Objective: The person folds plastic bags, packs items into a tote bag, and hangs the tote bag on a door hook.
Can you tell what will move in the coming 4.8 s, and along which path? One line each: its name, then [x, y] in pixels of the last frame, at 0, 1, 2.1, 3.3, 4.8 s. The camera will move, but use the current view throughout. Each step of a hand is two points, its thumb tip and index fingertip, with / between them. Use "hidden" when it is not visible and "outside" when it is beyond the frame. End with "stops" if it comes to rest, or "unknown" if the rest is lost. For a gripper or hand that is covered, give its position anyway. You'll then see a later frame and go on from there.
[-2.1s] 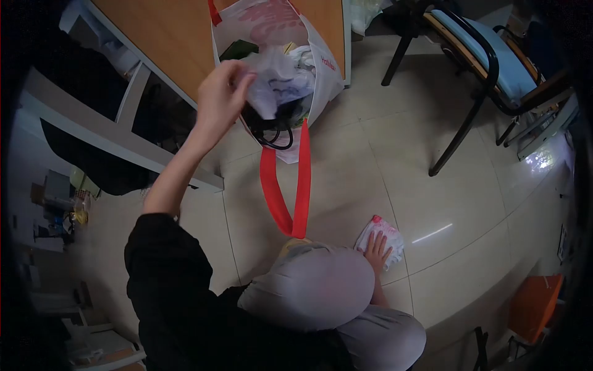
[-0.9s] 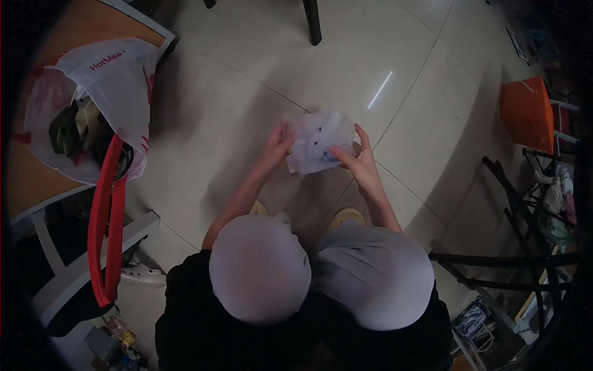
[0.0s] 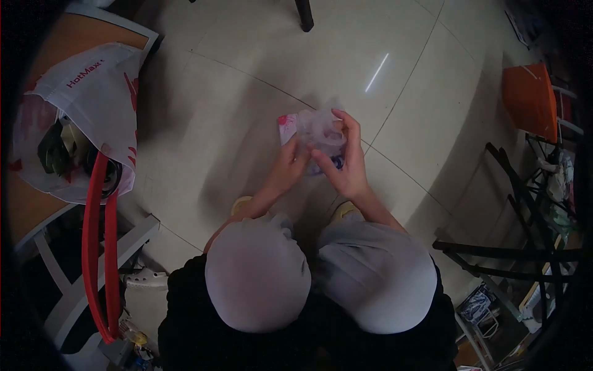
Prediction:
translucent plastic bag with blue print: [320, 139] [314, 133] stops
left hand: [311, 146]/[310, 135] [296, 119]/[307, 121] [304, 132]/[301, 108] [154, 337]/[158, 311] unknown
right hand: [323, 150]/[332, 115] [303, 149]/[301, 127] [305, 144]/[320, 116] [309, 163]/[328, 114] [311, 151]/[336, 107]

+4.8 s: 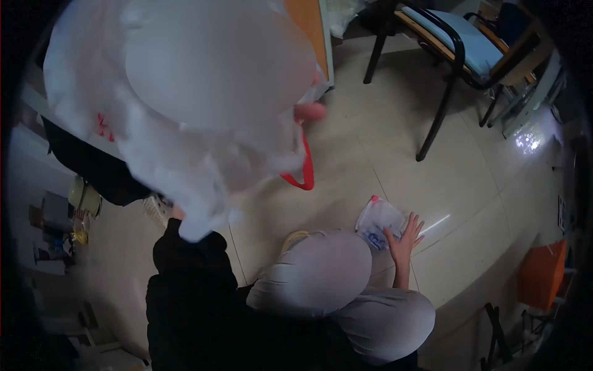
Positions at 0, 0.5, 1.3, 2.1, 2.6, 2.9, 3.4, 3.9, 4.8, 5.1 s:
white plastic bag with red print: [176, 121] [448, 185] [436, 257] [415, 237] stops
white tote bag with red handles: [313, 91] [313, 91] [313, 91] [255, 80] [257, 80] [264, 83] [268, 80] stops
folded tan bag with black handles: [268, 75] [268, 75] [268, 75] [268, 75] [268, 75] [268, 75] [285, 61] [287, 70] [271, 56] [267, 66]
left hand: [219, 102]/[290, 57] [422, 184]/[426, 178] [289, 222]/[302, 213] [270, 108]/[269, 101] [223, 124]/[222, 124] [239, 107]/[235, 105] [276, 70]/[277, 62] [275, 94]/[278, 94] [272, 78]/[273, 72] [294, 42]/[286, 44]
right hand: [385, 229]/[414, 214] [465, 244]/[448, 211] [452, 260]/[447, 256] [287, 77]/[277, 74] [336, 80]/[324, 80] [320, 88]/[314, 85] [327, 88]/[322, 86] [332, 87]/[325, 84] [330, 86]/[324, 84] [327, 86]/[321, 84]

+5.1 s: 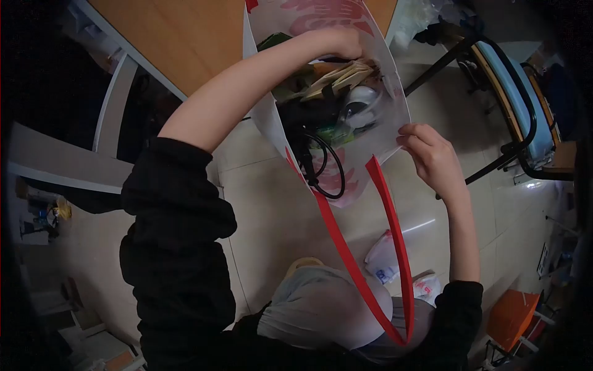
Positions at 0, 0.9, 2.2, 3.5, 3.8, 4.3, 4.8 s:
white tote bag with red handles: [326, 100] [326, 97] [325, 91] [321, 86] stops
bunch of white gloves: hidden hidden [341, 50] [501, 185] [491, 218] [479, 150] [472, 83]
left hand: [368, 50]/[351, 45] [341, 97]/[343, 92] [331, 34]/[328, 27] [352, 154]/[356, 111] [446, 240]/[485, 169] [484, 169]/[466, 114] [362, 83]/[350, 29]
right hand: [413, 148]/[408, 143] [410, 150]/[405, 144] [407, 149]/[406, 142] [512, 195]/[513, 175] [507, 224]/[509, 203] [474, 185]/[485, 143] [458, 94]/[454, 76]

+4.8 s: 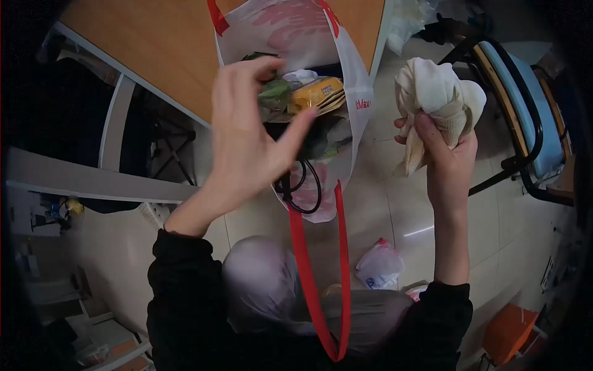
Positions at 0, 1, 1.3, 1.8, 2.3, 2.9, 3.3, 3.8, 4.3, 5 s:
white tote bag with red handles: [301, 102] [268, 108] [237, 122] [231, 130] [231, 133] [230, 132] [223, 138] [234, 144] [240, 131] [243, 129]
bunch of white gloves: [437, 104] [230, 167] [216, 104] [199, 117] [280, 77] [178, 127] [195, 142] [196, 114] stops
folded green bag: [271, 88] [271, 88] [271, 88] [178, 112] [263, 71] [203, 73] [203, 73] [203, 73] [249, 75] [252, 54]
left hand: [304, 113]/[282, 60] [195, 160]/[200, 186] [155, 176]/[166, 198] [144, 182]/[157, 202] [148, 182]/[157, 206] [150, 184]/[160, 209] [146, 197]/[158, 219] [149, 183]/[161, 202] [157, 177]/[165, 200] [159, 173]/[168, 196]
right hand: [424, 116]/[425, 92] [249, 181]/[244, 159] [229, 115]/[224, 88] [211, 114]/[198, 101] [306, 72]/[289, 62] [179, 120]/[181, 105] [168, 142]/[166, 139] [192, 122]/[192, 90] [266, 88]/[260, 49] [295, 46]/[284, 39]

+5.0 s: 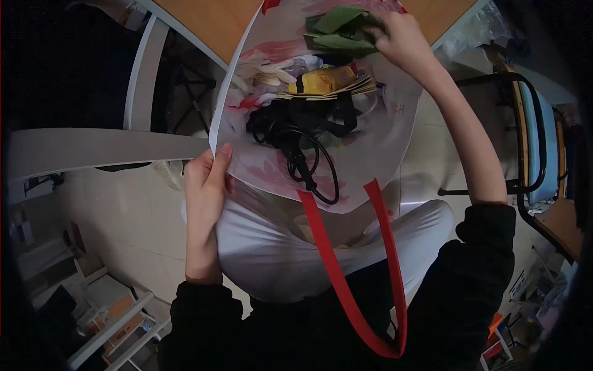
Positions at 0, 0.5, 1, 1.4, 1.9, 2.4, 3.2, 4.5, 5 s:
white tote bag with red handles: [315, 104] [321, 102] [315, 100] [313, 104] [302, 111] [300, 110] [316, 113] [320, 107] [313, 110]
folded green bag: [343, 32] [341, 94] [329, 94] [356, 137] [329, 119] [325, 107] [327, 92] [339, 88] [339, 88]
left hand: [225, 144]/[232, 168] [240, 144]/[240, 170] [237, 138]/[239, 166] [238, 140]/[240, 165] [238, 159]/[239, 184] [239, 160]/[240, 184] [241, 150]/[242, 175] [239, 131]/[243, 152] [240, 142]/[244, 162]
right hand: [381, 37]/[370, 24] [384, 96]/[348, 80] [364, 102]/[350, 85] [406, 142]/[385, 127] [374, 123]/[353, 109] [349, 121]/[332, 101] [353, 99]/[343, 83] [349, 170]/[343, 162] [337, 160]/[327, 154]

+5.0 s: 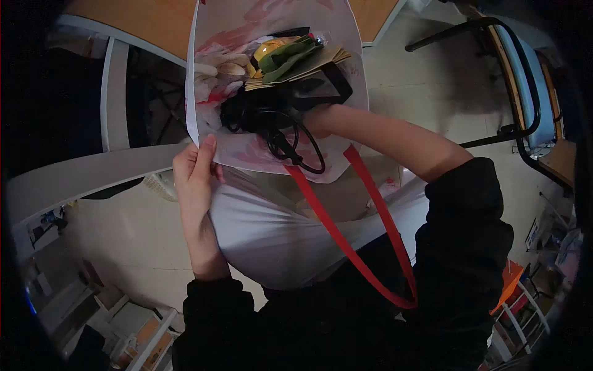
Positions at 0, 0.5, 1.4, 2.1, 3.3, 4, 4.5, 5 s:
white tote bag with red handles: [278, 85] [285, 86] [321, 71] [300, 77] [316, 79] [312, 73] [299, 64] [295, 58]
left hand: [211, 134]/[220, 154] [203, 138]/[216, 157] [215, 130]/[223, 157] [234, 141]/[234, 165] [207, 132]/[217, 156] [226, 125]/[233, 148] [223, 114]/[218, 136] [219, 106]/[218, 123]
right hand: [321, 134]/[310, 131] [317, 132]/[309, 123] [404, 124]/[393, 118] [299, 106]/[291, 97] [353, 134]/[354, 133] [372, 138]/[356, 126] [465, 210]/[464, 205] [390, 211]/[406, 215]

